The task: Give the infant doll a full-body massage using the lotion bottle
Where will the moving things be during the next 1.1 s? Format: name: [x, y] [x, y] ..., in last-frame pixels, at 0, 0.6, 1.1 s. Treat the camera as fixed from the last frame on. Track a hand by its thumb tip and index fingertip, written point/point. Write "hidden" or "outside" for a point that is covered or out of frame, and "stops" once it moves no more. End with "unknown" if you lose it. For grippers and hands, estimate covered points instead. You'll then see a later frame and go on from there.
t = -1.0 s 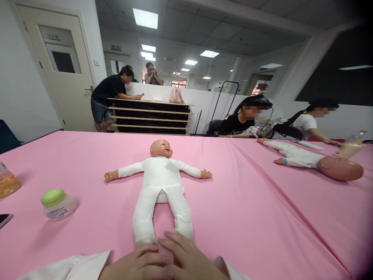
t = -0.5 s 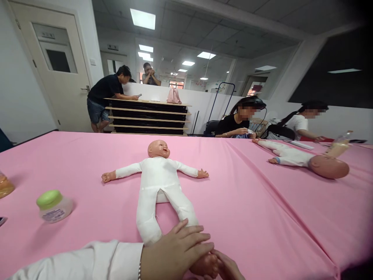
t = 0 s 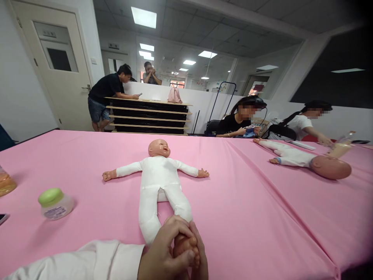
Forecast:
left hand: [193, 250]/[192, 242] [204, 274]/[207, 249] outside/[203, 267]
right hand: [186, 250]/[185, 230] [208, 253]/[195, 233] [210, 244]/[207, 234]

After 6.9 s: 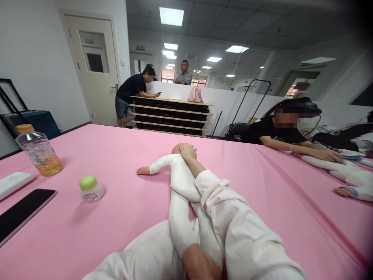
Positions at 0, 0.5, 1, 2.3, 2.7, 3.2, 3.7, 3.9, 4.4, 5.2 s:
small lotion bottle with green cap: [91, 190] [91, 190] [91, 190] [122, 190] [139, 191] [132, 186] stops
right hand: [182, 145]/[190, 148] [182, 145]/[191, 148] [185, 165]/[187, 156] [168, 194]/[150, 200] [169, 198]/[150, 204] [173, 198]/[156, 194] unknown

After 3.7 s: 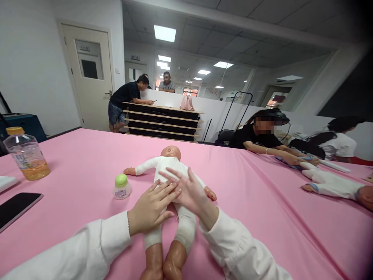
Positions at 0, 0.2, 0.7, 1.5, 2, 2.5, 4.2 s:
left hand: [176, 213]/[182, 190] [184, 197]/[187, 196] [177, 197]/[183, 191] [178, 194]/[186, 197] [168, 187]/[172, 184] [173, 187]/[178, 186] [148, 169]/[145, 162]

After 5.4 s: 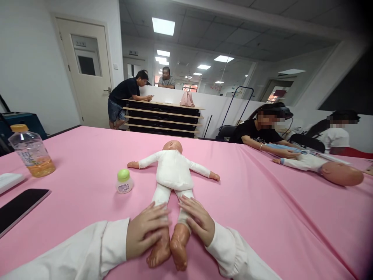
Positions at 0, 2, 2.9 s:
left hand: [161, 236]/[172, 225] [174, 161]/[176, 159] [174, 177]/[172, 178]
right hand: [186, 225]/[176, 210] [179, 163]/[178, 161] [179, 178]/[176, 176]

